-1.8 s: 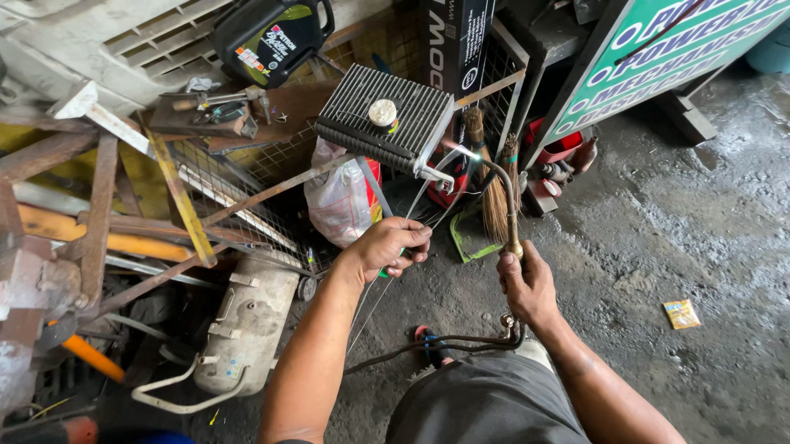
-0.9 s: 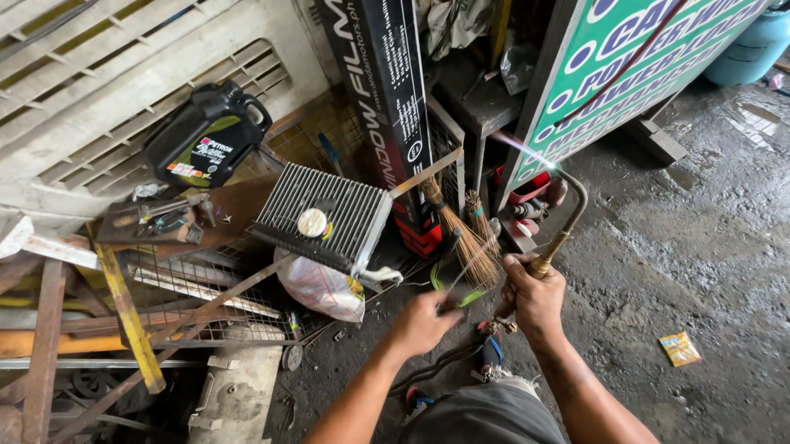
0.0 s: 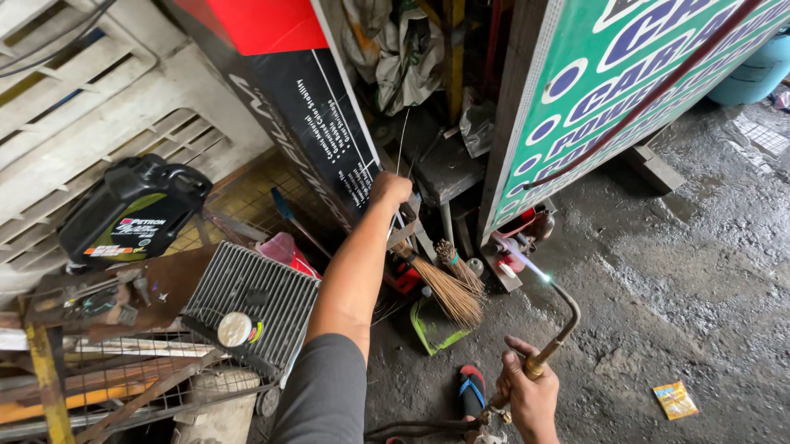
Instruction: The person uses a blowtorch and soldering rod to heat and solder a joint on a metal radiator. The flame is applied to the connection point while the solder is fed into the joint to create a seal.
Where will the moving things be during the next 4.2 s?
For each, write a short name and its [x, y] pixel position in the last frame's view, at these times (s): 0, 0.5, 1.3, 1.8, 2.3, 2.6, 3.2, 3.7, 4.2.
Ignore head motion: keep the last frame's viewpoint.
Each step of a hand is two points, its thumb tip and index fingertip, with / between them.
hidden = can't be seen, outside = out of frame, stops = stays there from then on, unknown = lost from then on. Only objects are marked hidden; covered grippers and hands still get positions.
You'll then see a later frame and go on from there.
brass gas blowtorch: [542, 355] [537, 361] [517, 411] outside outside outside outside [220, 443] outside
thin silver soldering rod: [394, 220] [396, 243] [327, 376] outside outside outside hidden hidden outside
thin silver soldering rod: [401, 148] [410, 151] [390, 260] stops
left hand: [403, 188]/[401, 189] [423, 185]/[408, 191] outside outside outside outside outside outside outside
right hand: [508, 354]/[507, 341] [504, 356]/[504, 342] [477, 409]/[478, 392] outside outside outside outside outside outside

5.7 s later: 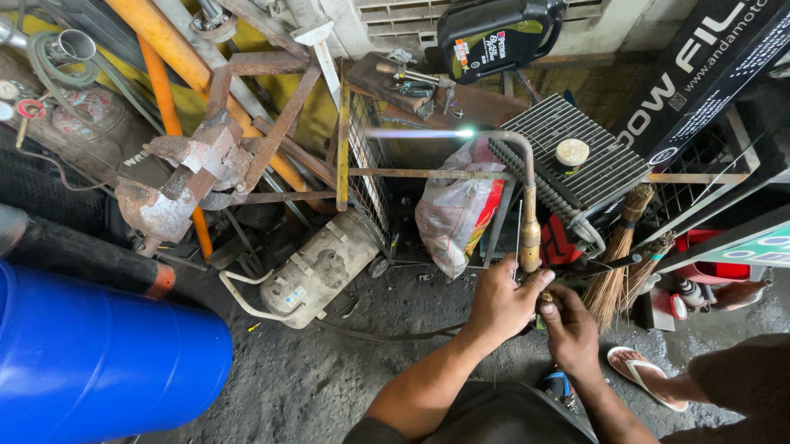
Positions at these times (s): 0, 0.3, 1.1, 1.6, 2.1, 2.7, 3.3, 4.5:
brass gas blowtorch: [530, 234] [539, 260] [573, 282] [586, 360] [600, 383] [594, 370] stops
thin silver soldering rod: [517, 244] [524, 259] [428, 299] [352, 367] [383, 317] [437, 327] [471, 318] [531, 303]
green and black lighter: hidden hidden hidden [406, 415] [426, 328] [436, 332] [455, 329] hidden
left hand: [551, 273]/[535, 270] [551, 295]/[546, 282] [461, 348]/[462, 345] [420, 404]/[422, 406] [439, 320]/[437, 319] [446, 325]/[445, 321] [471, 322]/[468, 316] [541, 307]/[538, 290]
right hand: [545, 303]/[547, 282] [557, 299]/[547, 269] [565, 305]/[556, 298] [592, 373]/[575, 377] [593, 391]/[586, 397] [584, 375]/[578, 382] [581, 374]/[576, 381] [579, 370]/[573, 371]

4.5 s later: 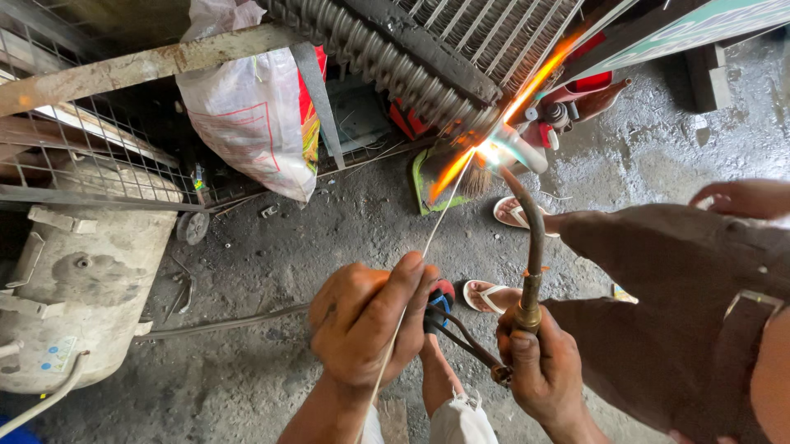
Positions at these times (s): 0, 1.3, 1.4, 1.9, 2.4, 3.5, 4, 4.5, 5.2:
brass gas blowtorch: [528, 311] [530, 305] [527, 305] [526, 306] [521, 304] [521, 300] [520, 300] [512, 296] [510, 297]
thin silver soldering rod: [411, 284] [269, 357] [270, 356] [271, 357] [273, 357] [276, 353] [255, 338] [47, 96] outside
green and black lighter: hidden [283, 340] [285, 340] [287, 338] [288, 340] [290, 335] [262, 340] [53, 167] outside
left hand: [434, 274]/[420, 255] [295, 317]/[289, 313] [297, 317]/[290, 314] [300, 315]/[293, 312] [301, 316]/[294, 313] [302, 313]/[296, 310] [278, 308]/[272, 304] [114, 55]/[96, 34] outside
right hand: [518, 328]/[504, 315] [519, 321]/[499, 295] [517, 321]/[499, 296] [516, 322]/[498, 295] [512, 321]/[493, 295] [514, 317]/[496, 318] [511, 315]/[494, 317] [502, 316]/[489, 313] [504, 320]/[490, 316]

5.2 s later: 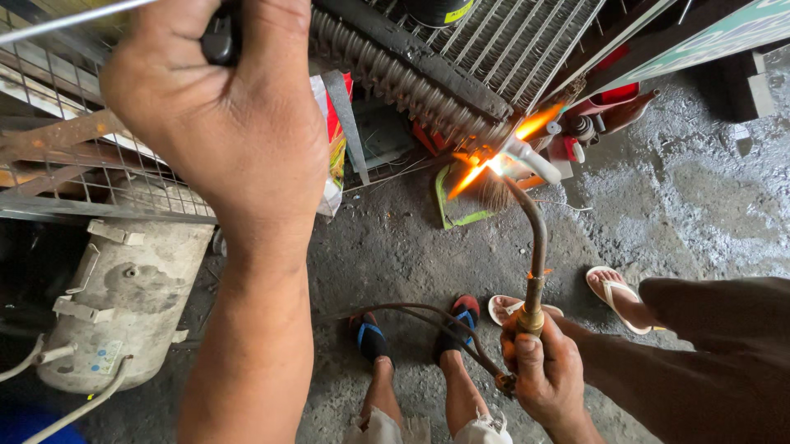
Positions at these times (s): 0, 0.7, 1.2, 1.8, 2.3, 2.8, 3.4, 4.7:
brass gas blowtorch: [531, 313] [533, 313] [529, 311] [518, 319] [510, 318] [502, 319] [500, 316] [495, 313]
thin silver soldering rod: [74, 20] [230, 90] [300, 317] [319, 345] [321, 331] [341, 321] [345, 316] [349, 313]
green and black lighter: [221, 37] [152, 206] [261, 373] [297, 388] [298, 369] [313, 364] stops
left hand: outside [236, 119]/[242, 129] [292, 328]/[283, 320] [322, 349]/[314, 340] [329, 324]/[318, 316] [347, 322]/[331, 312] stops
right hand: [524, 335]/[511, 332] [523, 333]/[511, 331] [523, 328]/[505, 328] [512, 339]/[492, 334] [507, 342]/[483, 334] [499, 340]/[475, 330] [498, 337]/[473, 332] [496, 330]/[468, 325]

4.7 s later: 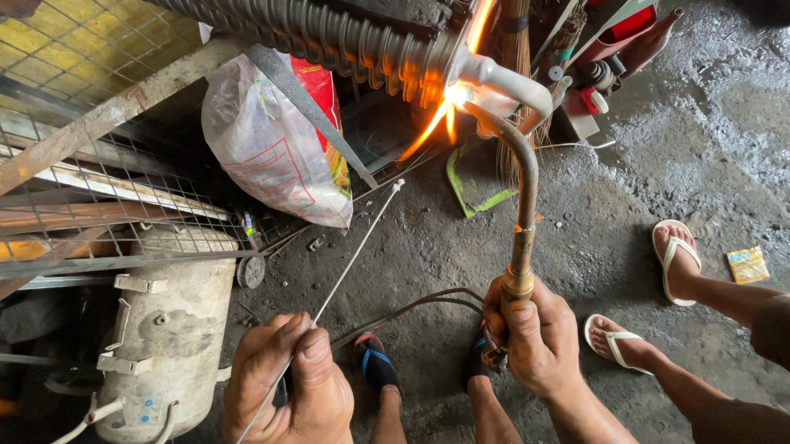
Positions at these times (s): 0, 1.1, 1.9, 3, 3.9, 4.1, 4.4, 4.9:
brass gas blowtorch: [518, 279] [512, 275] [505, 275] [501, 281] stops
thin silver soldering rod: [317, 317] [348, 278] [358, 278] [332, 294] [354, 278] [358, 273] [361, 270] [364, 268]
green and black lighter: [283, 390] [318, 345] hidden [299, 376] [317, 365] [321, 360] [324, 355] [326, 353]
left hand: [316, 329]/[296, 324] [363, 278]/[335, 265] [388, 249]/[362, 232] [331, 310]/[314, 298] [356, 294]/[338, 279] [360, 288]/[343, 276] [364, 286]/[343, 274] [370, 284]/[348, 269]
right hand: [522, 300]/[491, 303] [513, 294]/[489, 304] [505, 297]/[482, 305] [503, 301]/[481, 307] stops

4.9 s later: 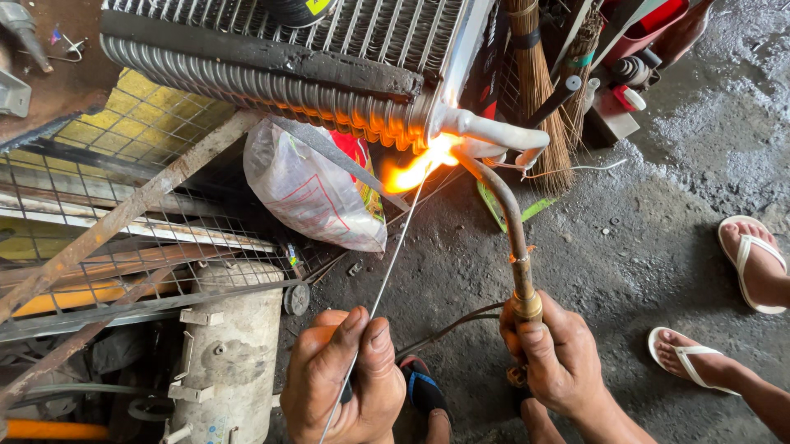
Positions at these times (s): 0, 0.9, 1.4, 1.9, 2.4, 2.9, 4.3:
green and black lighter: [346, 391] [357, 376] [352, 392] [348, 397] [353, 390] [356, 386] [357, 380]
left hand: [384, 320]/[359, 310] [393, 304]/[368, 297] [383, 325]/[365, 315] [379, 330]/[362, 323] [384, 318]/[364, 310] [391, 316]/[371, 305] [389, 309]/[369, 299]

